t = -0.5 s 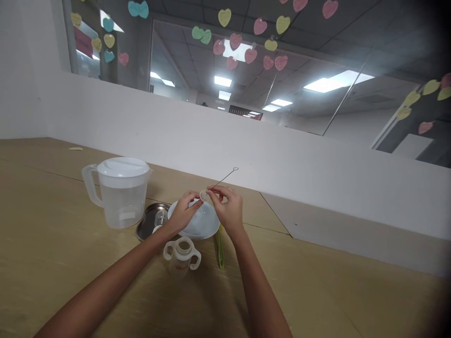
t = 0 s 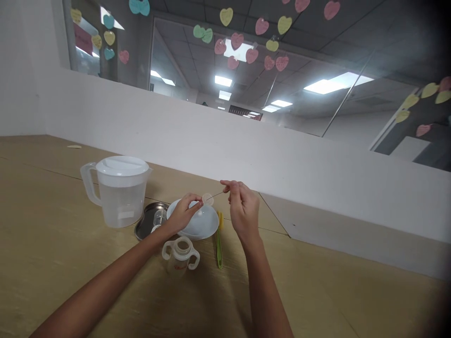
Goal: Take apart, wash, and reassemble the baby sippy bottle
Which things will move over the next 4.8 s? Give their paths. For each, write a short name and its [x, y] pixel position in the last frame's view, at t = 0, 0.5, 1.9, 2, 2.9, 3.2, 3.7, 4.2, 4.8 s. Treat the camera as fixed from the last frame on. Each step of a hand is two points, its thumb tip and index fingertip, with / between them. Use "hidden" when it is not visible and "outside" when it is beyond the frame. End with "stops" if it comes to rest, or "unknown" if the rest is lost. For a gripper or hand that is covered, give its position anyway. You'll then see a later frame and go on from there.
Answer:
thin wire straw brush: [220, 192] hidden [233, 191] [237, 191] [230, 193] [215, 207] hidden hidden hidden
clear silicone spout with straw: [207, 199] [208, 198] [211, 199] [212, 199] [199, 221] [201, 212] [210, 201] [204, 212] [187, 227]
left hand: [203, 202]/[205, 202] [206, 203]/[209, 201] [204, 201]/[206, 203] [203, 201]/[205, 203] [196, 219]/[197, 222] [196, 208]/[198, 210] [203, 203]/[205, 204] [160, 220]/[161, 219] [157, 221]/[157, 220]
right hand: [230, 183]/[219, 185] [219, 186]/[211, 196] [257, 183]/[254, 188] [269, 184]/[266, 188] [248, 184]/[246, 186] [226, 200]/[224, 203] [202, 197]/[201, 188] [193, 214]/[193, 204] [179, 233]/[182, 228]

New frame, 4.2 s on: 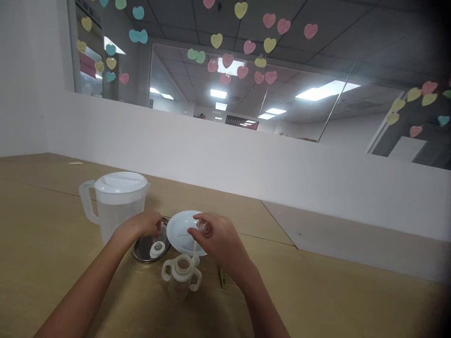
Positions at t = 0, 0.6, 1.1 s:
clear silicone spout with straw: [203, 227] [186, 243] [191, 224]
white bottle collar ring: [158, 249] [155, 243] [188, 235]
left hand: [158, 236]/[160, 235] [155, 238]/[156, 237] [185, 226]/[181, 230]
right hand: [191, 230]/[191, 219] [177, 252]/[181, 245] [180, 232]/[182, 224]

